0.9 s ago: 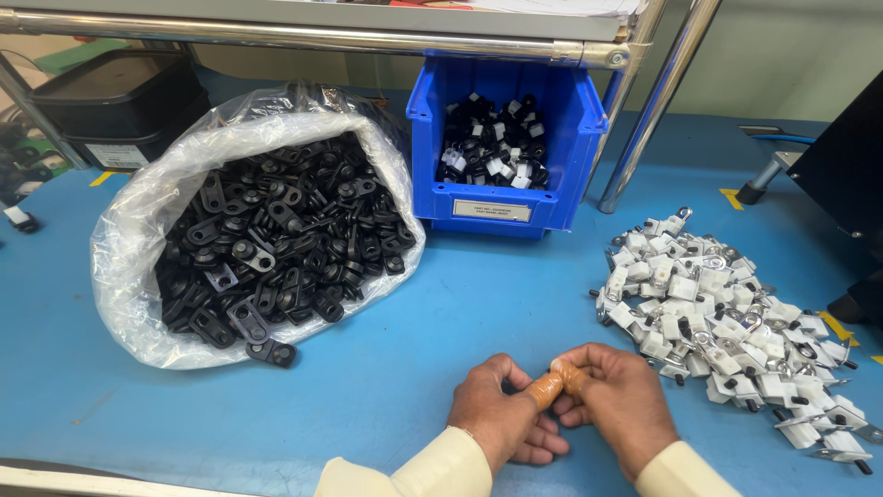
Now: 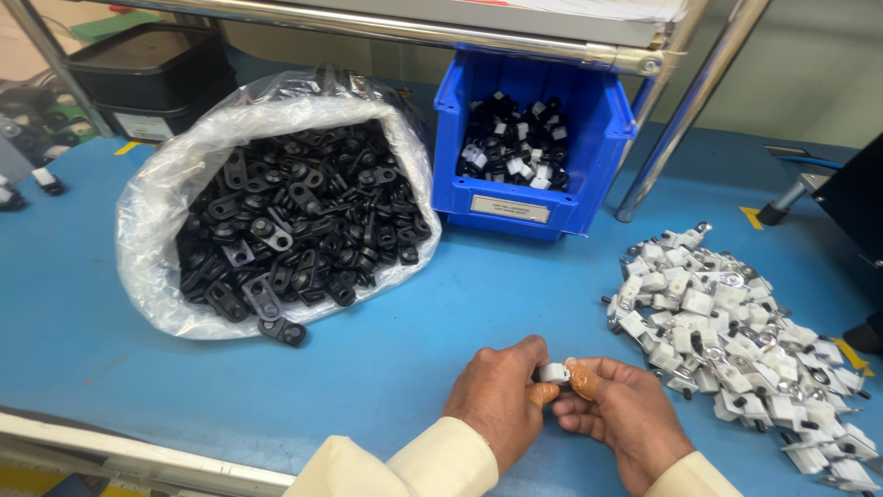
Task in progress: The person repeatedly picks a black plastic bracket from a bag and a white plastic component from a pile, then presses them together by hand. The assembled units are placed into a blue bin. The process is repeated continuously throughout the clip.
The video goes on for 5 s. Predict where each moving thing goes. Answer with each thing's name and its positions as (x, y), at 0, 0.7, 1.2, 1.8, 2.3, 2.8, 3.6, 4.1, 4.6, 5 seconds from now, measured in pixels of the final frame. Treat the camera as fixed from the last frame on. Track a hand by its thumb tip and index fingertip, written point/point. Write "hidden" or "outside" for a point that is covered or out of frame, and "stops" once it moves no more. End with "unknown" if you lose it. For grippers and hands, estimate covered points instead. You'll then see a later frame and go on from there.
white plastic component with metal tab: hidden (626, 319) (574, 350) (564, 355) (564, 365) (555, 336) (585, 356) (569, 359) (557, 361) (550, 371)
black plastic bracket: hidden hidden hidden hidden (405, 252) (521, 358) (523, 381) (554, 382) (547, 376) (549, 374)
left hand: (543, 387)/(541, 371) (443, 374)/(449, 370) (446, 373)/(452, 371) (382, 232)/(352, 224) (385, 268)/(394, 244) (502, 343)/(501, 336) (527, 368)/(523, 349) (537, 369)/(526, 364) (540, 370)/(521, 381) (529, 357)/(527, 371)
right hand: (578, 370)/(564, 378) (610, 335)/(633, 300) (568, 372)/(574, 339) (557, 362)/(556, 327) (555, 379)/(565, 339) (554, 353)/(562, 328) (580, 365)/(596, 342) (566, 369)/(577, 348) (554, 372)/(565, 348) (544, 378)/(553, 350)

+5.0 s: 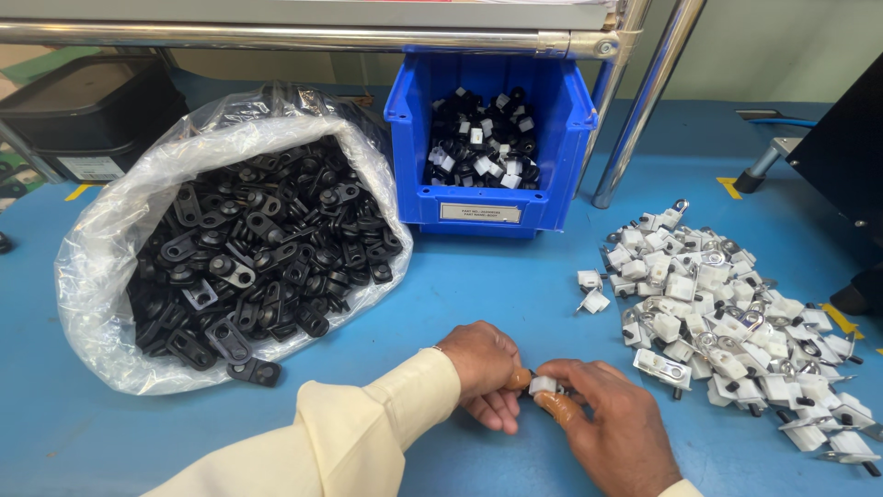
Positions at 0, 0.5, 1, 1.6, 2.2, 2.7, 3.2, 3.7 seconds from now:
white plastic component with metal tab: (542, 385) (546, 367) (553, 363) (548, 364) (546, 365) (545, 366) (544, 384) (523, 384)
black plastic bracket: (541, 389) (544, 386) (549, 390) (543, 387) (540, 386) (541, 392) (537, 386) (519, 379)
left hand: (519, 372)/(519, 387) (534, 391)/(523, 396) (548, 370)/(541, 395) (542, 384)/(521, 376) (533, 387)/(521, 398) (522, 375)/(524, 383) (553, 401)/(533, 400) (538, 391)/(513, 388)
right hand: (536, 394)/(543, 361) (549, 378)/(543, 355) (555, 368)/(545, 353) (548, 365)/(539, 351) (541, 367)/(545, 367) (541, 369)/(550, 364) (545, 360)/(545, 367) (530, 366)/(531, 368)

